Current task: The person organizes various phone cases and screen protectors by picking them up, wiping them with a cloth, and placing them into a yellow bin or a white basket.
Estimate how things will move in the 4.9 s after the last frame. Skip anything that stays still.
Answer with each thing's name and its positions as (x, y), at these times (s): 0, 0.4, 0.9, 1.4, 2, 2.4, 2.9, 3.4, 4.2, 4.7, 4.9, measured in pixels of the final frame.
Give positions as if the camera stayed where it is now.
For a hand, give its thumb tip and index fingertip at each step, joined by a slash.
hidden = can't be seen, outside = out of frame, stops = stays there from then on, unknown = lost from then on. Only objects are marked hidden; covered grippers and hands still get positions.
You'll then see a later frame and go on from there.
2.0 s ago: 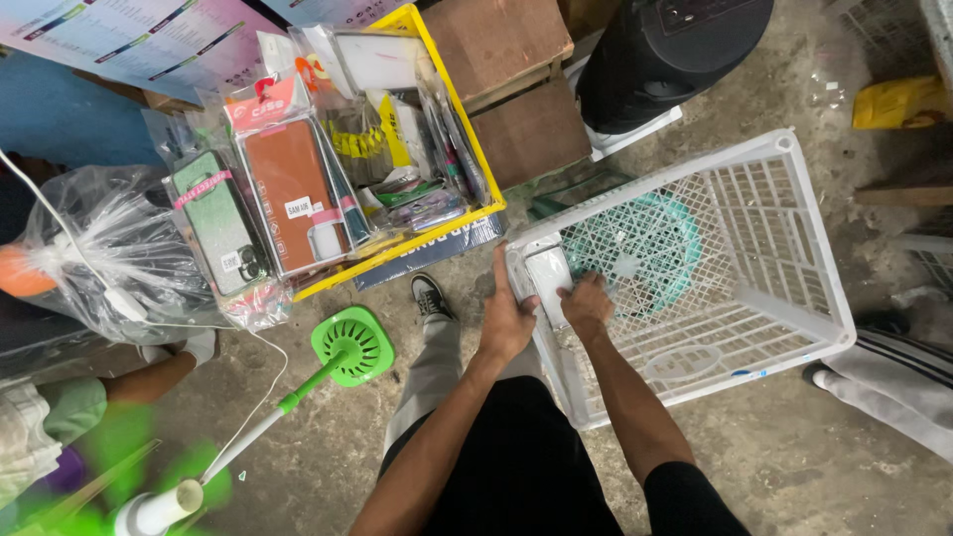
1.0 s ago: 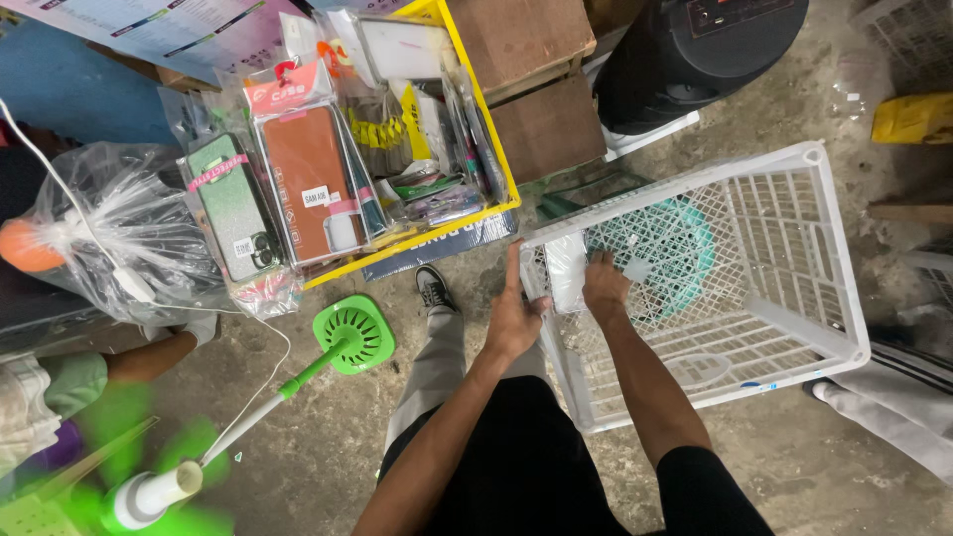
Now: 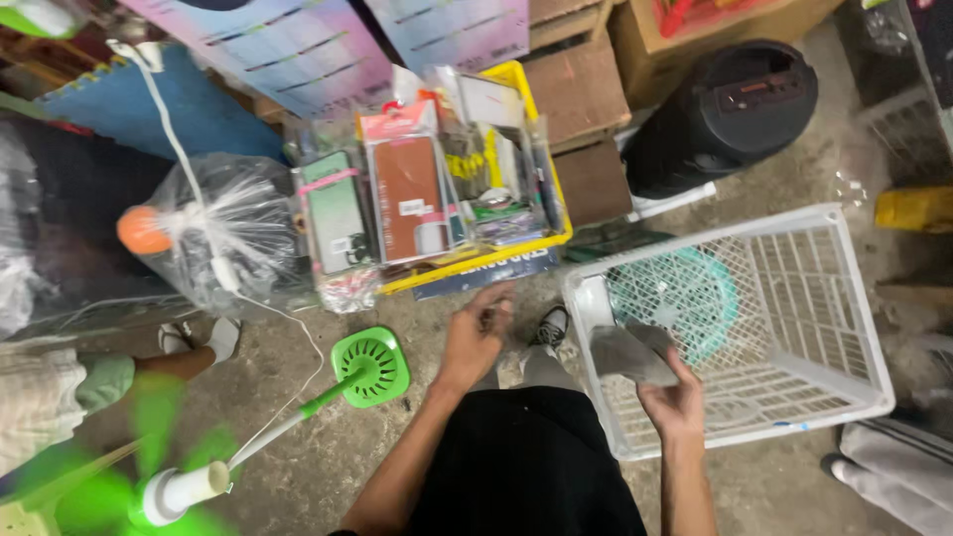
grey cloth: (633, 354) (565, 334) (459, 318) (491, 286) (426, 335) (353, 344) (442, 250) (465, 253) (497, 245) (524, 284) (520, 278)
green packaged phone case: (337, 213) (326, 215) (317, 217) (340, 227) (371, 289) (375, 238) (450, 243) (447, 219) (467, 253) (466, 306) (467, 284)
left hand: (511, 308)/(514, 285) (353, 249)/(317, 228) (351, 262)/(265, 218) (330, 256)/(319, 234) (324, 310)/(345, 273) (327, 273)/(369, 245) (414, 266)/(471, 234) (410, 262)/(450, 217) (432, 306)/(451, 257) (438, 313)/(398, 240) (428, 307)/(420, 246)
right hand: (668, 350)/(655, 338) (613, 332)/(580, 306) (490, 333)/(473, 308) (502, 311)/(509, 318) (405, 306)/(401, 267) (334, 301)/(336, 252) (411, 316)/(425, 255) (433, 318)/(452, 246) (452, 298)/(476, 223) (529, 302)/(481, 262) (505, 306)/(473, 272)

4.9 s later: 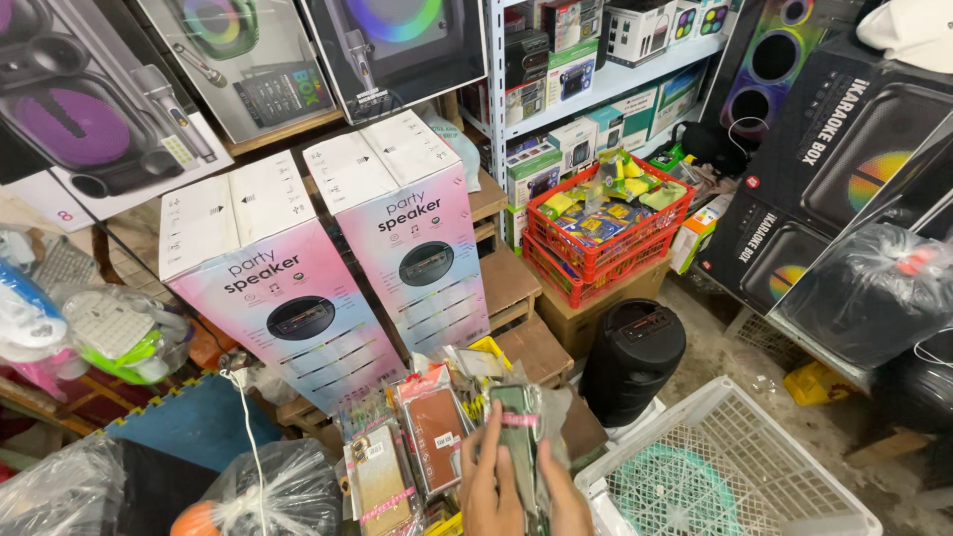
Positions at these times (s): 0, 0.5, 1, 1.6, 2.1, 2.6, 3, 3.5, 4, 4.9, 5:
grey cloth: (554, 424) (490, 469) (504, 461) (537, 429) (515, 453) (520, 482) (556, 433) (555, 440) (512, 485) (700, 503) (703, 495)
green packaged phone case: (517, 447) (455, 428) (471, 425) (514, 456) (495, 438) (486, 439) (523, 456) (502, 458) (460, 457) (629, 462) (644, 462)
left hand: (504, 452)/(488, 412) (472, 482)/(444, 446) (446, 465)/(465, 437) (513, 483)/(492, 443) (511, 471)/(470, 420) (472, 463)/(467, 424) (537, 470)/(514, 426) (512, 476)/(486, 444) (441, 463)/(437, 455) (523, 492)/(519, 463) (517, 495)/(509, 459)
right hand: (552, 446)/(520, 433) (467, 450)/(460, 424) (472, 447)/(471, 418) (535, 438)/(518, 421) (471, 448)/(471, 420) (477, 444)/(482, 417) (555, 438)/(542, 417) (534, 446)/(523, 427) (491, 486)/(485, 465) (678, 497)/(671, 486) (685, 490)/(675, 489)

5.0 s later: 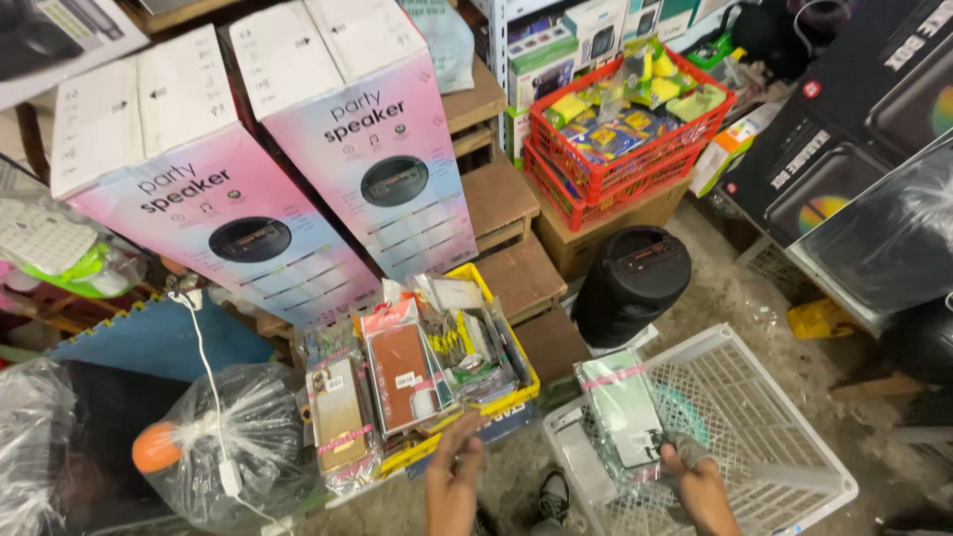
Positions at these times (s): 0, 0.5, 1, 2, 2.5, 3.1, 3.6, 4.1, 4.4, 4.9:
grey cloth: (682, 453) (634, 494) (613, 470) (622, 375) (484, 375) (389, 435) (410, 368) (419, 394) (369, 476) (336, 415)
green packaged phone case: (627, 411) (605, 459) (586, 454) (595, 465) stops
gold packaged phone case: (338, 412) (338, 412) (338, 412) (343, 399) (352, 384) (349, 380) (438, 440) (374, 438) (317, 414) (389, 461)
left hand: (482, 451)/(477, 414) (395, 453)/(389, 428) (400, 459)/(393, 434) (379, 429)/(310, 414) (360, 411)/(340, 389) (292, 413)/(335, 362) (416, 458)/(429, 403) (355, 467)/(361, 398) (274, 461)/(298, 397) (360, 487)/(391, 434)
right hand: (664, 447)/(654, 443) (620, 463)/(619, 462) (608, 477)/(611, 476) (641, 367)/(632, 361) (507, 375)/(486, 360) (386, 528)/(384, 448) (420, 449)/(396, 369) (451, 474)/(428, 418) outside/(392, 473) (349, 497)/(327, 420)

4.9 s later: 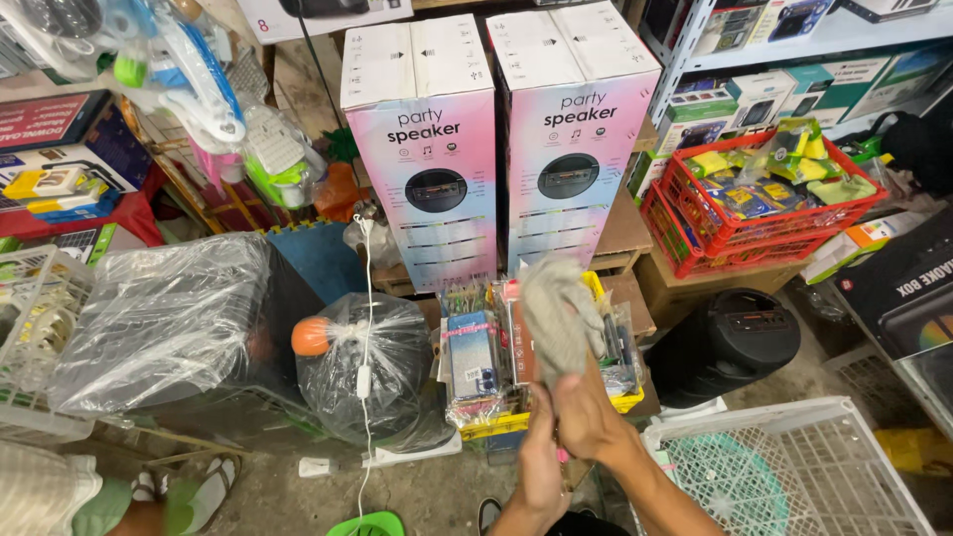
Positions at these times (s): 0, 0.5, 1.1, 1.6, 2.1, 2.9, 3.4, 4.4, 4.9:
grey cloth: (560, 316) (545, 353) (566, 368) (618, 399) (577, 352) (607, 335) (482, 392) (533, 349) (525, 350)
gold packaged phone case: (548, 387) (515, 362) (524, 366) (567, 424) (550, 399) (544, 422) (458, 356) (529, 437) (529, 420)
left hand: (531, 396)/(551, 368) (509, 385)/(512, 343) (523, 395)/(519, 355) (550, 398)/(544, 361) (541, 406)/(545, 358) (539, 418)/(552, 380) (432, 371)/(482, 352) (518, 412)/(526, 375) (541, 424)/(536, 384)
right hand: (566, 377)/(539, 323) (553, 405)/(526, 368) (554, 412)/(557, 358) (637, 363)/(594, 344) (589, 394)/(561, 354) (594, 369)/(562, 351) (482, 472)/(482, 422) (532, 342)/(521, 352) (565, 351)/(541, 356)

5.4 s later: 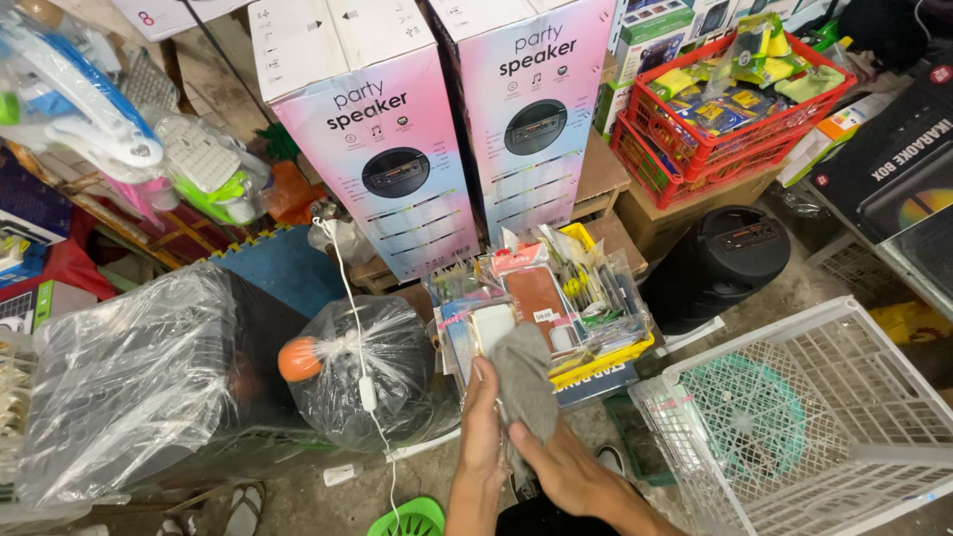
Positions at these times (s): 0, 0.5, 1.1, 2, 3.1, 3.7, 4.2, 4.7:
grey cloth: (523, 380) (590, 361) (679, 371) (775, 457) (752, 409) (719, 398) (753, 457) (747, 418)
gold packaged phone case: (494, 350) (536, 348) (608, 347) (738, 414) (693, 413) (680, 411) (677, 421) (677, 421)
left hand: (481, 360)/(504, 341) (521, 332)/(511, 304) (611, 320)/(609, 311) (576, 355)/(573, 345) (470, 382)/(452, 365) (469, 384)/(451, 370) (472, 372)/(453, 356) (498, 350)/(465, 337)
right hand: (524, 426)/(516, 383) (569, 396)/(573, 349) (653, 363)/(633, 361) (763, 431)/(764, 439) (747, 404)/(753, 402) (709, 394)/(704, 387) (742, 446)/(754, 460) (767, 390)/(748, 394)

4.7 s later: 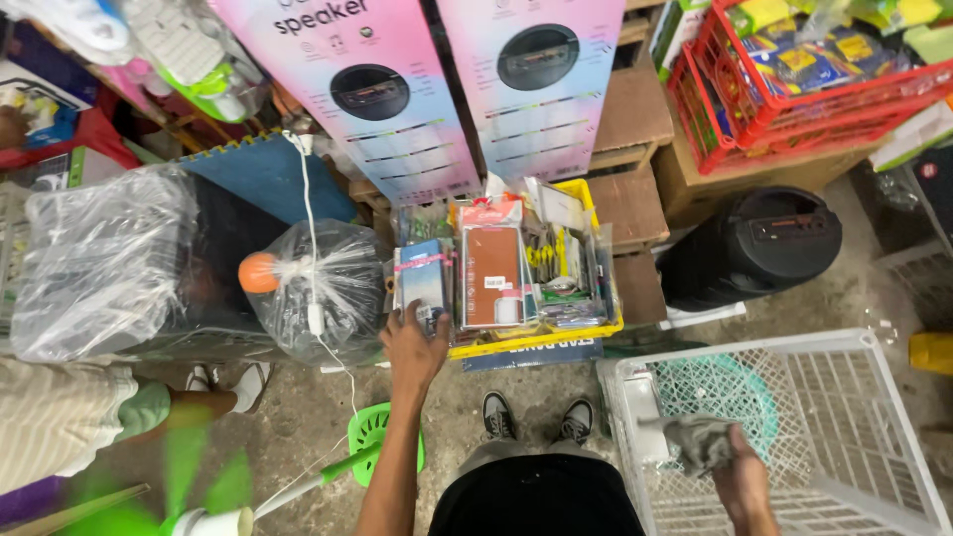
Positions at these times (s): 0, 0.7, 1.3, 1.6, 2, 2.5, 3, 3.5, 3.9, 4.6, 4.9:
grey cloth: (697, 442) (570, 349) (497, 389) (502, 398) (531, 339) (527, 304) (547, 308) (457, 405) (468, 380) (531, 289) (566, 347)
blue packaged phone case: (423, 286) (406, 292) (473, 302) (502, 293) (497, 314) (544, 422) (502, 349) (403, 329) (429, 327) (510, 355) (530, 367)
left hand: (444, 320)/(415, 299) (438, 331)/(375, 304) (448, 350)/(461, 323) (464, 344)/(511, 339) (481, 377)/(496, 326) (484, 395)/(528, 349) (470, 413)/(495, 343) outside/(341, 404) (373, 404)/(408, 337) (480, 384)/(494, 329) (503, 383)/(492, 329)
right hand: (729, 421)/(708, 418) (608, 347)/(579, 329) (494, 423)/(506, 370) (472, 427)/(477, 376) (507, 393)/(502, 345) (517, 359)/(513, 316) (537, 380)/(499, 360) (393, 371)/(453, 336) (472, 441)/(474, 379) (519, 314)/(507, 298) (561, 302)/(530, 300)

